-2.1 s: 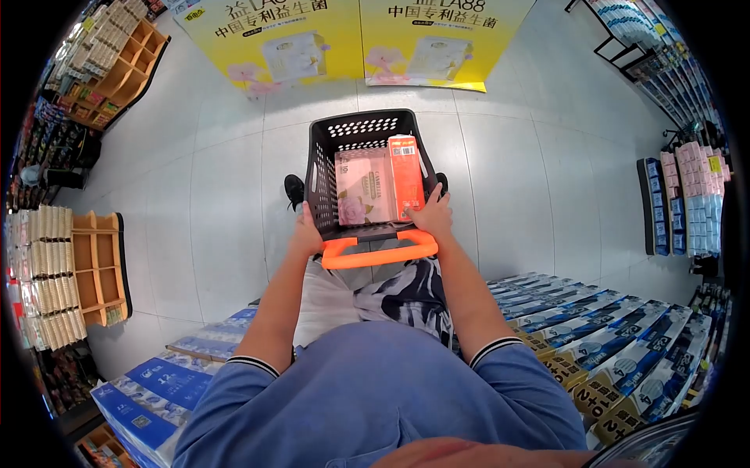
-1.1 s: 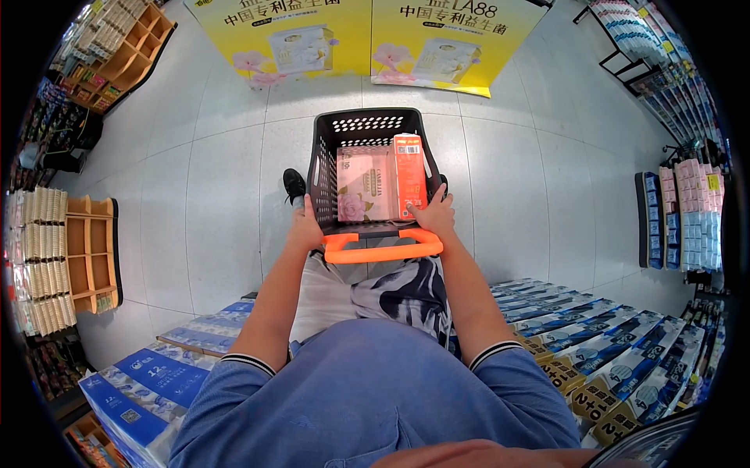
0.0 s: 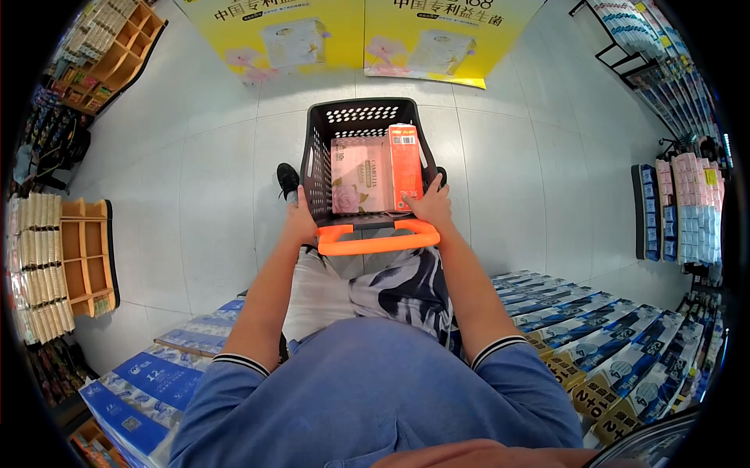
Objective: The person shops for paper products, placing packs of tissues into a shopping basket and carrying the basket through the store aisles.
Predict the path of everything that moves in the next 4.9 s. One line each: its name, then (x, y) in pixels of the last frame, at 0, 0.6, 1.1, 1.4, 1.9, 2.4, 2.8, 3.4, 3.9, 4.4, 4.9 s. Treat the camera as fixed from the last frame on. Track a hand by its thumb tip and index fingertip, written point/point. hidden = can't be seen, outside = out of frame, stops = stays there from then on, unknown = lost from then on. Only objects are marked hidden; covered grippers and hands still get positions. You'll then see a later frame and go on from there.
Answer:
black shopping basket with orange handle: (369, 171) (361, 173) (370, 175) (382, 172) (390, 105) (390, 105) (390, 105) (390, 105) (360, 191) (293, 228) (222, 223)
orange tissue pack: (404, 167) (404, 135) (399, 134) (385, 100) (374, 80) (353, 246) (392, 85) (365, 122) (257, 189) (191, 208) (148, 194)
left hand: (311, 223)/(297, 187) (307, 191)/(297, 160) (302, 185)/(295, 156) (307, 176)/(303, 150) (290, 67)/(307, 93) (364, 122)/(373, 153) (359, 32)/(375, 51) (331, 107)/(326, 111) (213, 218)/(230, 215) (139, 166)/(159, 176) (139, 131)/(143, 135)
right hand: (405, 198)/(443, 175) (416, 171)/(440, 142) (387, 157)/(417, 132) (385, 117)/(410, 94) (391, 78)/(456, 104) (340, 333)/(365, 315) (356, 202)/(366, 234) (317, 150)/(329, 159) (215, 194)/(218, 196) (168, 171)/(167, 168) (130, 155)/(130, 153)

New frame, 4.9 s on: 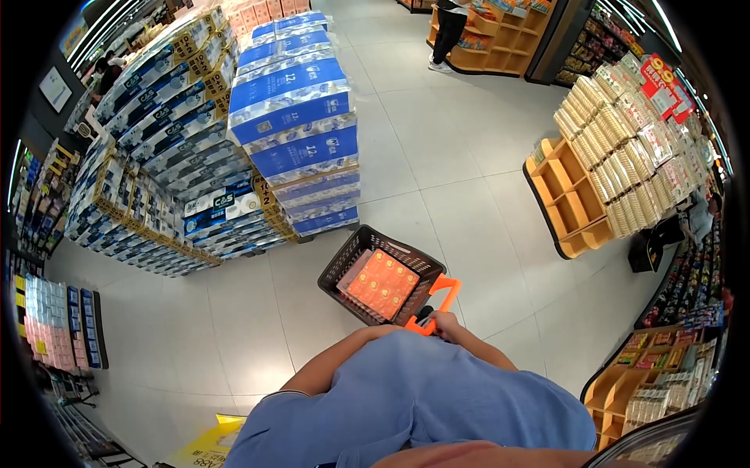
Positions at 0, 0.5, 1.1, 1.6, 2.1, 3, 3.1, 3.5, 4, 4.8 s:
black shopping basket with orange handle: (383, 278) (426, 261) (435, 229) (430, 201) (419, 178) (396, 162) (395, 157) (391, 134) (389, 120) (374, 99)
orange tissue pack: (382, 284) (449, 261) (461, 221) (430, 182) (417, 155) (411, 111) (406, 106) (386, 91) (376, 76) (372, 52)
left hand: (406, 340)/(412, 337) (431, 316)/(420, 313) (364, 322)/(351, 327) (367, 226)/(361, 230) (391, 199)/(384, 204) (422, 138)/(416, 142) (420, 130)/(413, 134) (403, 105)/(395, 108) (395, 84)/(388, 88) (377, 60)/(372, 64)
right hand: (430, 316)/(431, 319) (479, 299)/(477, 302) (467, 248)/(463, 251) (458, 203)/(453, 210) (442, 168)/(437, 179) (435, 136)/(436, 140) (430, 130)/(432, 134) (413, 108)/(417, 111) (404, 90)/(408, 92) (387, 65)/(392, 66)

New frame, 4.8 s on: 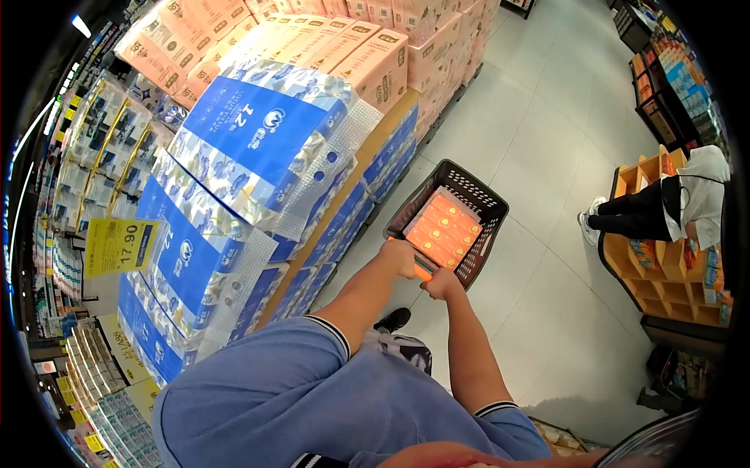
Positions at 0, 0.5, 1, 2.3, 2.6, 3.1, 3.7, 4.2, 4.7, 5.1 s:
black shopping basket with orange handle: (448, 225) (472, 176) (498, 146) (532, 77) (537, 66) (548, 54) (544, 34) (537, 22) (525, 8) outside
orange tissue pack: (444, 230) (466, 190) (491, 162) (524, 93) (530, 84) (540, 73) (539, 50) (534, 35) (522, 22) (503, 9)
left hand: (406, 276)/(403, 265) (439, 220)/(436, 214) (474, 186)/(469, 178) (526, 98)/(517, 96) (532, 85)/(523, 84) (544, 69)/(533, 68) (547, 48)/(538, 48) (549, 37)/(538, 38) (546, 24)/(534, 26) (528, 10)/(518, 12)
right hand: (423, 285)/(433, 290) (451, 233)/(464, 236) (485, 196)/(496, 202) (535, 106)/(542, 114) (540, 91)/(544, 99) (551, 73)/(552, 79) (554, 51)/(556, 56) (554, 37)/(554, 40) (549, 20)/(545, 22) (531, 7)/(527, 9)

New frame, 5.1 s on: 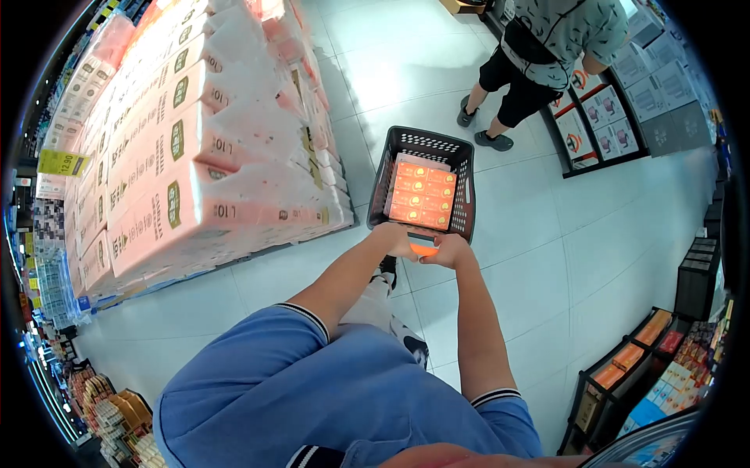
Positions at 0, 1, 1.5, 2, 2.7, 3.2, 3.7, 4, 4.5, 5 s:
black shopping basket with orange handle: (424, 187) (417, 72) (393, 29) (382, 5) outside (363, 4) (370, 21) (367, 18) outside outside
orange tissue pack: (422, 195) (419, 88) (396, 45) (385, 19) (362, 3) (361, 10) (373, 34) (369, 29) outside outside
left hand: (411, 263)/(401, 241) (436, 116)/(416, 116) (416, 51)/(400, 56) (402, 18)/(390, 25) outside/(371, 8) outside/(368, 6) outside/(368, 6) outside/(367, 4) outside outside
right hand: (424, 266)/(440, 248) (447, 114)/(452, 109) (425, 54)/(430, 53) (411, 19)/(416, 21) (393, 1)/(397, 4) (380, 9)/(383, 11) (385, 49)/(387, 52) (384, 43)/(386, 46) outside outside

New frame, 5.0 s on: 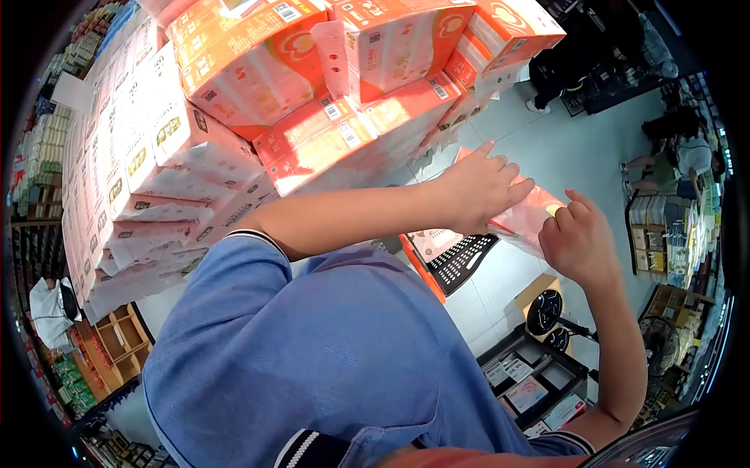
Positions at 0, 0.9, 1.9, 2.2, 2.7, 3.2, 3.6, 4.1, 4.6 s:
black shopping basket with orange handle: (451, 249) (451, 249) (450, 234) (453, 233) (467, 226) (494, 197) (505, 176) (522, 167) (542, 160)
orange tissue pack: (516, 208) (280, 123) (280, 96) (278, 89) (278, 96) stops
left hand: (491, 232)/(528, 182) (275, 189)/(248, 182) (270, 142)/(272, 155) (272, 143)/(268, 159) (289, 161)/(265, 165) (448, 154)/(445, 144) (634, 107)/(649, 94) (655, 145)/(673, 141) (465, 196)/(450, 193)
right hand: (553, 232)/(559, 237) (431, 187)/(427, 173) (423, 286)/(429, 284) (424, 282)/(430, 281) (448, 270)/(449, 268) (486, 243)/(485, 241) (498, 237)/(503, 233) (520, 223)/(521, 219) (545, 204)/(542, 198)

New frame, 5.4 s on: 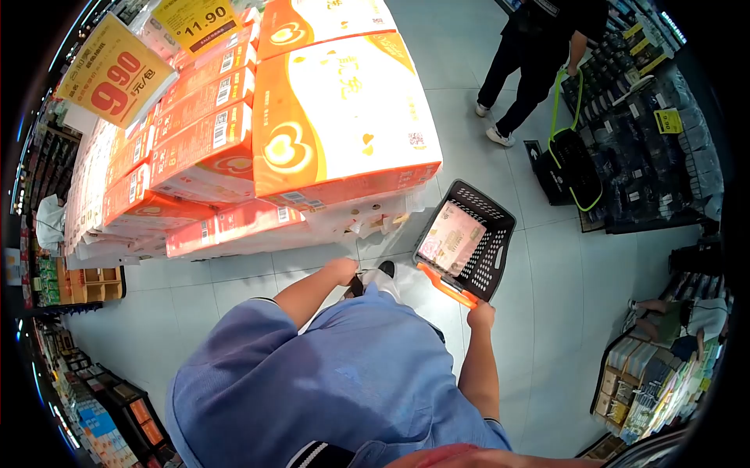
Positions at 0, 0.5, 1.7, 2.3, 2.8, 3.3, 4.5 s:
black shopping basket with orange handle: (465, 240) (477, 212) (485, 138) (477, 108) (478, 77) (476, 58) (453, 18)
left hand: (352, 279)/(350, 273) (384, 271)/(378, 267) outside (381, 15)/(363, 2) (385, 13)/outside outside outside
right hand: (477, 309)/(474, 301) (499, 278)/(496, 273) (495, 182)/(497, 178) (489, 149)/(493, 149) (478, 106)/(485, 111) (468, 77)/(476, 83) (468, 31)/(472, 31)

